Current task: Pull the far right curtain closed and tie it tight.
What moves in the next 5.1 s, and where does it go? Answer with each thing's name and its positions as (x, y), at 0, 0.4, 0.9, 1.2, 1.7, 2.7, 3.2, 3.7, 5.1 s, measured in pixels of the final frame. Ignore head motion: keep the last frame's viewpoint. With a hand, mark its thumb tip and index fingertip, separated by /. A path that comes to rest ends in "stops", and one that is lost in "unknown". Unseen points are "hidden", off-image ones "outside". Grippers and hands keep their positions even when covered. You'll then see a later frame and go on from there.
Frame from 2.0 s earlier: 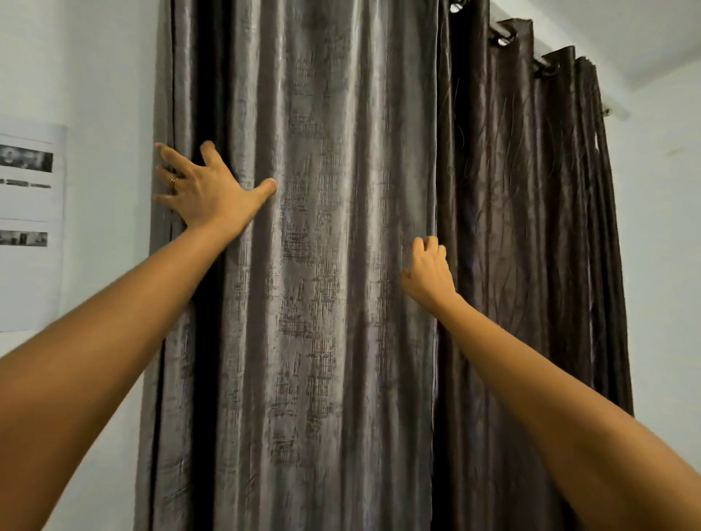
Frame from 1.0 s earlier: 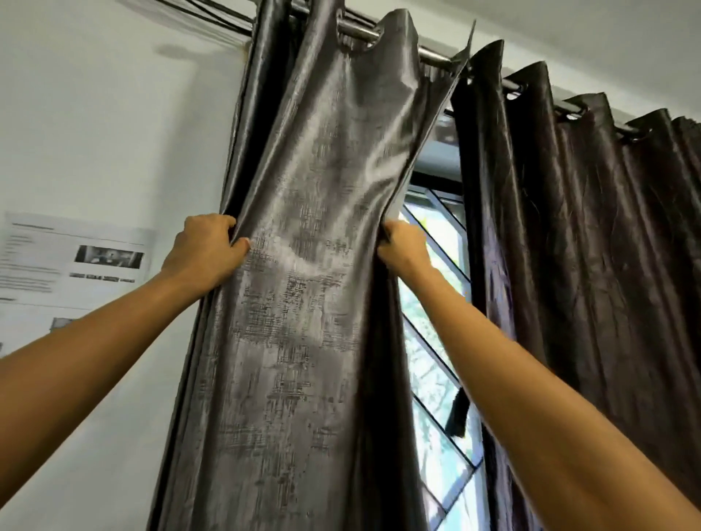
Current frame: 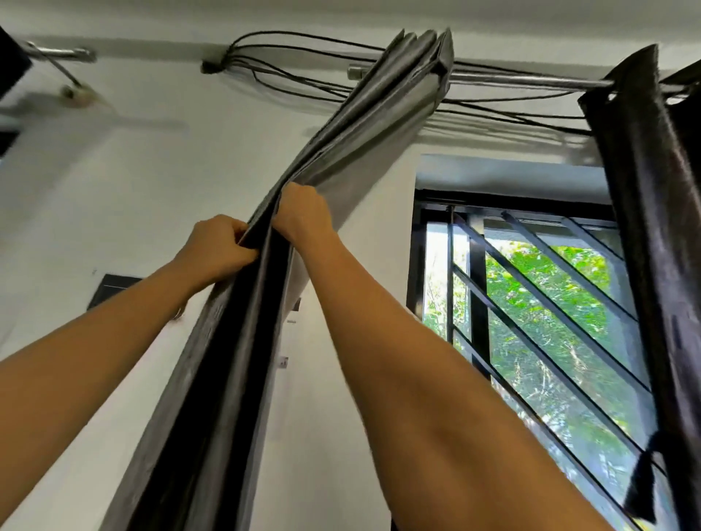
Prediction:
grey curtain: (257, 285) (297, 295) (341, 324) (385, 336) (410, 375) (402, 420) (392, 470) (386, 520) outside
left hand: (260, 249)/(252, 255) (279, 280)/(275, 295) (321, 326)/(318, 329) (343, 344)/(339, 347) (353, 371)/(347, 377) outside outside outside outside
right hand: (281, 206)/(287, 201) (314, 253)/(317, 248) (345, 347)/(351, 300) (394, 376)/(386, 319) (422, 458)/(447, 432) outside outside outside outside

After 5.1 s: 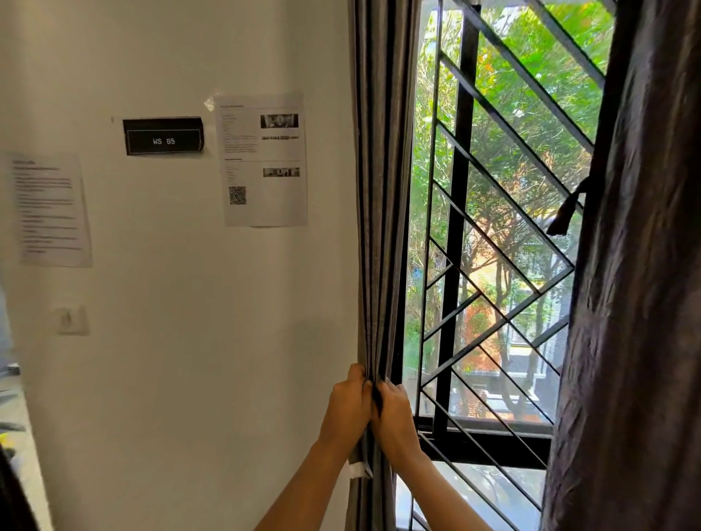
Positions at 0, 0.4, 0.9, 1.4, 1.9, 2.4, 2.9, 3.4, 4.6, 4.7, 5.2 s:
grey curtain: (381, 263) (380, 258) (378, 258) (378, 255) (379, 257) (377, 260) (377, 273) (376, 281) (367, 275) (367, 275) (375, 275)
grey fabric tieback: (359, 462) (359, 462) (359, 462) (359, 462) (359, 462) (359, 462) (359, 462) (383, 402) (357, 388) (358, 387) (359, 376)
left hand: (366, 378)/(369, 377) (363, 376)/(366, 382) (367, 378)/(367, 379) (364, 377)/(364, 380) (365, 376)/(361, 372) (367, 374)/(363, 375) (364, 376)/(360, 375) (359, 388)/(359, 376) (344, 385)/(291, 381) (346, 386)/(324, 418) (366, 387)/(368, 388)
right hand: (370, 390)/(360, 384) (368, 392)/(356, 385) (367, 391)/(355, 390) (374, 397)/(362, 393) (365, 405)/(357, 391) (347, 429)/(345, 406) (347, 419)/(369, 385) (410, 394)/(371, 388) (363, 394)/(360, 387) (364, 394)/(359, 388) (369, 391)/(361, 387)

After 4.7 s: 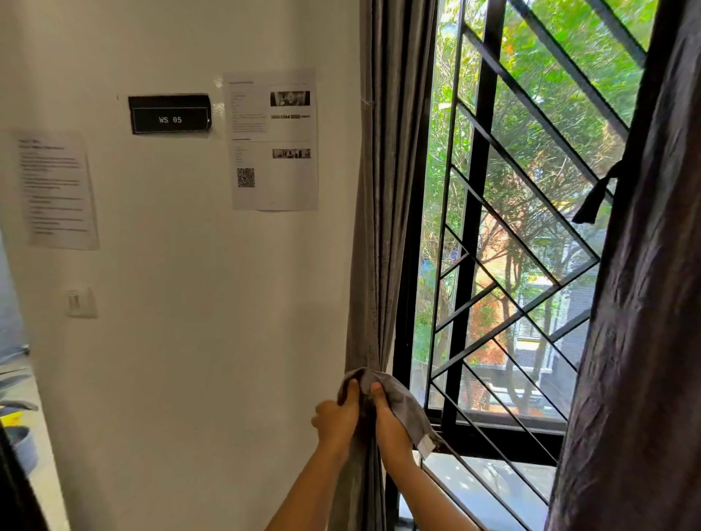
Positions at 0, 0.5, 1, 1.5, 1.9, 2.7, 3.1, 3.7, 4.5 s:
grey curtain: (380, 263) (390, 262) (392, 250) (385, 255) (383, 256) (381, 267) (377, 267) (366, 266) (365, 266)
grey fabric tieback: (378, 381) (381, 379) (384, 371) (382, 367) (381, 365) (379, 367) (377, 364) (371, 360) (374, 365)
left hand: (357, 377)/(333, 409) (378, 379)/(380, 379) (377, 373)/(385, 374) (367, 366)/(380, 370) (363, 366)/(375, 366) (359, 359)/(374, 365) (362, 357)/(372, 369) (357, 354)/(374, 366) (362, 359)/(370, 389)
right hand: (375, 386)/(370, 379) (381, 383)/(373, 378) (378, 369)/(387, 366) (384, 371)/(382, 366) (384, 364)/(380, 371) (388, 369)/(381, 368) (384, 364)/(388, 365) (369, 365)/(366, 358) (368, 368)/(367, 366)

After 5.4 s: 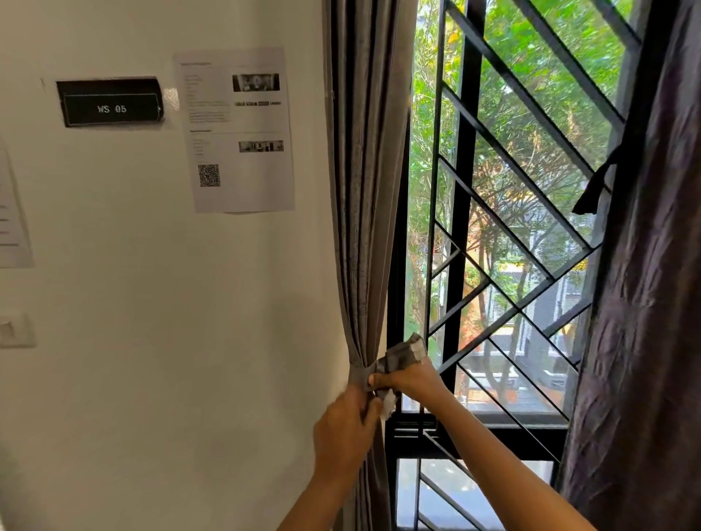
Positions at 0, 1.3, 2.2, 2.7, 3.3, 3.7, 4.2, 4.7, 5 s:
grey curtain: (364, 263) (363, 265) (370, 259) (370, 259) (370, 259) (375, 265) (391, 255) (396, 241) (386, 238)
grey fabric tieback: (378, 368) (367, 382) (374, 383) (368, 379) (384, 378) (389, 384) (394, 382) (396, 378) (393, 374)
left hand: (378, 397)/(365, 401) (366, 379)/(369, 396) (367, 392)/(374, 399) (378, 382)/(350, 364) (390, 377)/(384, 360) (387, 355)/(386, 353) (394, 348)/(389, 347) (400, 342)/(393, 347) (402, 337)/(394, 332)
right hand: (370, 384)/(382, 375) (380, 381)/(375, 408) (375, 352)/(359, 382) (377, 379)/(362, 387) (381, 414)/(380, 401) (382, 413)/(378, 398) (391, 409)/(398, 413) (392, 419)/(407, 427) (382, 401)/(393, 404)

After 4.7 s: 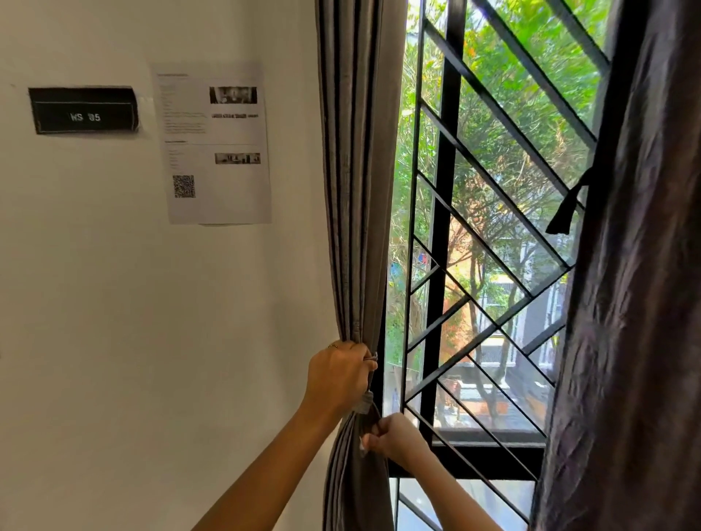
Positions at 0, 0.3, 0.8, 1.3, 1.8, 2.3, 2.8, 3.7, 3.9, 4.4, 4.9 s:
grey curtain: (358, 263) (351, 258) outside stops
dark brown curtain: (640, 263) (640, 263) (640, 263) (640, 263) (640, 263) outside outside outside outside (620, 83) outside
grey fabric tieback: (365, 400) (363, 395) (346, 368) hidden hidden hidden hidden hidden hidden hidden hidden
left hand: (371, 361)/(364, 367) (374, 356)/(367, 351) (419, 319)/(418, 289) (550, 236)/(545, 208) outside/(662, 99) outside (658, 33)/outside (656, 70)/(674, 45) (648, 66)/(667, 46) (627, 41)/(629, 21) outside/(679, 63)
right hand: (365, 441)/(378, 449) (356, 421)/(366, 424) (419, 328)/(427, 326) (622, 178)/(619, 169) outside outside outside outside outside (642, 36)/(639, 33) outside/(698, 87)

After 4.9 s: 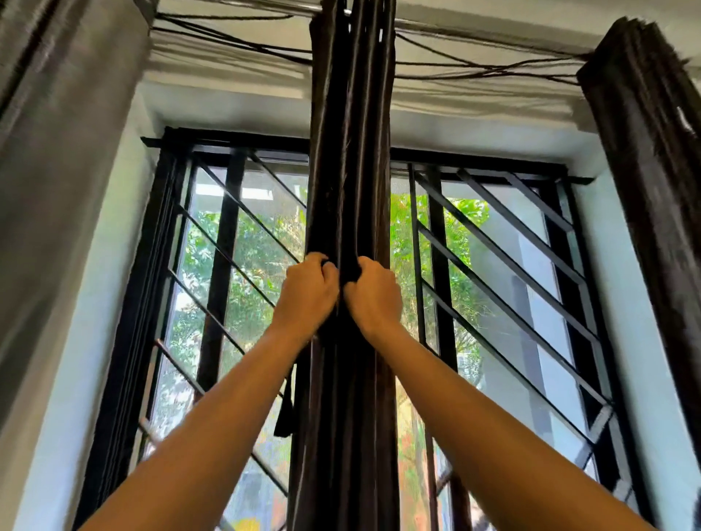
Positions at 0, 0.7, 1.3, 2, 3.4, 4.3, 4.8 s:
dark brown curtain: (348, 274) (344, 311) (348, 321) (342, 334) (345, 359) stops
left hand: (330, 260)/(327, 257) (361, 342)/(326, 321) (351, 353)/(353, 356) (340, 354)/(330, 348) (357, 374)/(354, 369) (345, 383)/(341, 365) (367, 464)/(365, 429)
right hand: (354, 282)/(350, 278) (384, 384)/(372, 374) (373, 402)/(362, 389) (369, 408)/(360, 389) (366, 425)/(358, 422) (372, 436)/(357, 454) (366, 372)/(362, 386)

